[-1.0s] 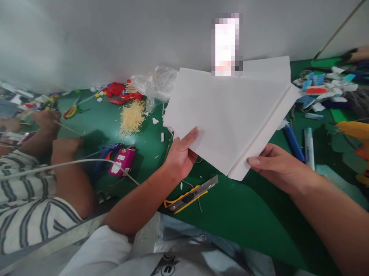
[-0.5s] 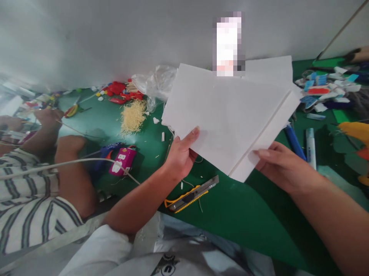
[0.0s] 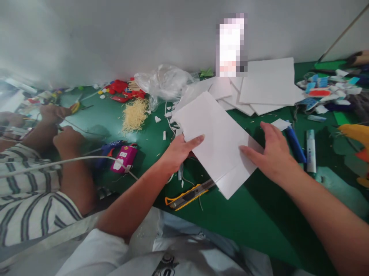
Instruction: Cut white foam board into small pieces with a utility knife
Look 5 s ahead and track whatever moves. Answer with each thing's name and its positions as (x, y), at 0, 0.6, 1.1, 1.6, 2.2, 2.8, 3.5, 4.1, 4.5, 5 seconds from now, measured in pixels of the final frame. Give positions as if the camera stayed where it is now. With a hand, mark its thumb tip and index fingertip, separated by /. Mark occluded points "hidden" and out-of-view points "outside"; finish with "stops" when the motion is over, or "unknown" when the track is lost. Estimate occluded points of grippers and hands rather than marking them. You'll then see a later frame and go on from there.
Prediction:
large white foam board: (218, 143) (222, 146) (220, 141) (216, 134) (215, 133) (207, 146) (213, 132) stops
yellow utility knife: (190, 195) (195, 192) (187, 190) (243, 148) (245, 150) (239, 151) (238, 148) (239, 153) (229, 160) (231, 157)
left hand: (205, 134)/(202, 139) (184, 201)/(188, 195) (182, 191)/(189, 191) (235, 150)/(243, 136) (237, 161)/(243, 141) (232, 168)/(237, 148) (231, 159)/(239, 140) (228, 167)/(239, 146) (217, 177)/(231, 154) (221, 173)/(232, 151)
right hand: (243, 142)/(257, 124) (248, 151)/(260, 132) (243, 153)/(258, 128) (245, 154)/(256, 144) (243, 148)/(256, 140) (246, 153)/(254, 142) (239, 157)/(250, 137) (242, 155)/(254, 137) (241, 155)/(254, 138) (239, 156)/(240, 137)

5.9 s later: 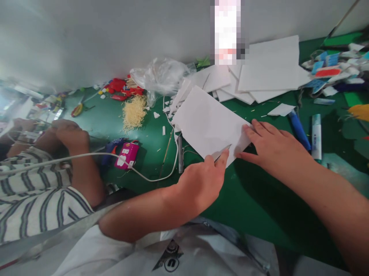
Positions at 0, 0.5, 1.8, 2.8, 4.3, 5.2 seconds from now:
large white foam board: (210, 125) (210, 125) (224, 121) (218, 74) outside (314, 64)
yellow utility knife: (218, 159) (206, 170) (192, 183) (189, 186) (189, 186) (189, 177)
long white foam strip: hidden hidden (246, 138) (267, 119) (247, 140) (231, 137)
left hand: (207, 173)/(223, 151) (192, 187)/(209, 163) (191, 192)/(198, 176) (207, 121)/(201, 125) (341, 28)/(320, 58) (184, 185)/(189, 182)
right hand: (235, 149)/(242, 127) (235, 149)/(242, 127) (260, 121)/(275, 100) (263, 123)/(259, 125) (259, 119)/(261, 117) (238, 144)/(234, 135)

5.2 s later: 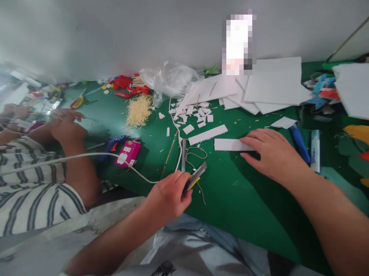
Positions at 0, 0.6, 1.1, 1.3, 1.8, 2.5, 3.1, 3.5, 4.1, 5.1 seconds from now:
yellow utility knife: (193, 180) (216, 149) (217, 150) (219, 150) (222, 151) (225, 152) (225, 154) (221, 156) (209, 176) (209, 176)
left hand: (188, 188)/(192, 185) (209, 160)/(217, 141) (209, 164)/(221, 143) (209, 165)/(221, 145) (213, 168)/(224, 147) (214, 166)/(225, 146) (214, 169)/(224, 150) (207, 177)/(220, 158) (222, 163)/(212, 158) (216, 139)/(210, 145)
right hand: (243, 152)/(238, 142) (236, 158)/(238, 151) (237, 156)/(234, 147) (237, 155)/(232, 149) (239, 155)/(233, 149) (237, 154)/(232, 148) (237, 152)/(233, 151) (237, 152)/(232, 150) (240, 148)/(234, 132) (238, 153)/(232, 137)

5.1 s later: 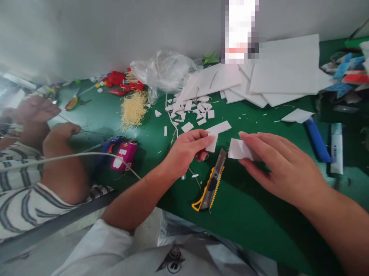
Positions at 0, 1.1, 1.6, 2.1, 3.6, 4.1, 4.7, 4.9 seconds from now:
yellow utility knife: (212, 182) (212, 182) (217, 173) (221, 157) (231, 154) (227, 158) (220, 182) (221, 192)
long white foam strip: (245, 150) (250, 150) (250, 150) (247, 150) (242, 150) (242, 150) (250, 143) (243, 144)
left hand: (218, 139)/(212, 145) (201, 166)/(190, 166) (212, 187)/(201, 185) (215, 171)/(221, 149) (218, 174)/(230, 148) (211, 182)/(226, 154) (218, 207)/(222, 169) (228, 163)/(218, 154)
right hand: (244, 154)/(238, 137) (247, 152)/(245, 134) (251, 151)/(249, 136) (247, 153)/(249, 151) (243, 151)/(245, 153) (244, 151)/(245, 153) (253, 145)/(251, 141) (246, 150)/(241, 140)

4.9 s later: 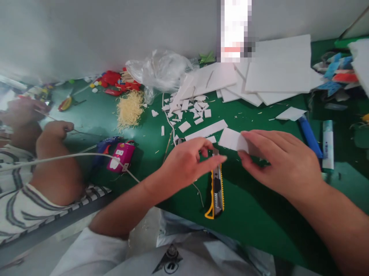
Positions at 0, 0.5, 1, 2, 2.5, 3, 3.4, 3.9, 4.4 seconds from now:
yellow utility knife: (217, 188) (217, 188) (217, 188) (213, 176) (220, 173) (210, 145) (229, 149) stops
long white foam strip: (239, 143) (232, 152) (236, 149) (243, 150) stops
left hand: (225, 161)/(215, 152) (224, 148)/(214, 155) (215, 142)/(208, 149) (236, 204)/(220, 183) (229, 204)/(226, 181) (204, 162)/(215, 145) (214, 175)/(227, 149) (216, 179)/(227, 153) (217, 178)/(228, 151)
right hand: (243, 148)/(237, 139) (236, 156)/(226, 143) (240, 153)/(230, 141) (246, 151)/(239, 138) (243, 150)/(239, 138) (243, 153)/(240, 142) (245, 151)/(244, 148) stops

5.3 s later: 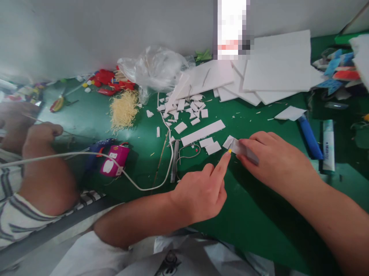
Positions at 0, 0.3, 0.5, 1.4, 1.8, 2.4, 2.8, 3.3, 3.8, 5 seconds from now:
yellow utility knife: (229, 153) (228, 151) (227, 150) (220, 163) (219, 178) (216, 183) stops
long white foam strip: (241, 150) (241, 150) (241, 150) (241, 150) (242, 148) (232, 153) (233, 156) (237, 150) (247, 143) (254, 142)
small white foam piece: hidden hidden hidden hidden hidden hidden (218, 156) (213, 150) (207, 142) (208, 142)
left hand: (217, 183)/(226, 154) (217, 179)/(224, 152) (217, 179)/(225, 152) (204, 191)/(216, 164) (215, 209)/(222, 180) (225, 150)/(215, 155) (226, 154)/(217, 160) (217, 147)/(210, 152) (208, 141)/(209, 134) (239, 193)/(242, 187)
right hand: (241, 153)/(242, 152) (241, 152)/(242, 152) (240, 151)/(242, 154) (240, 150)/(241, 152) (244, 150)/(243, 149) (241, 158)/(229, 146) (238, 158)/(227, 149) (242, 153)/(229, 141) (246, 146)/(242, 135) (250, 143)/(248, 134)

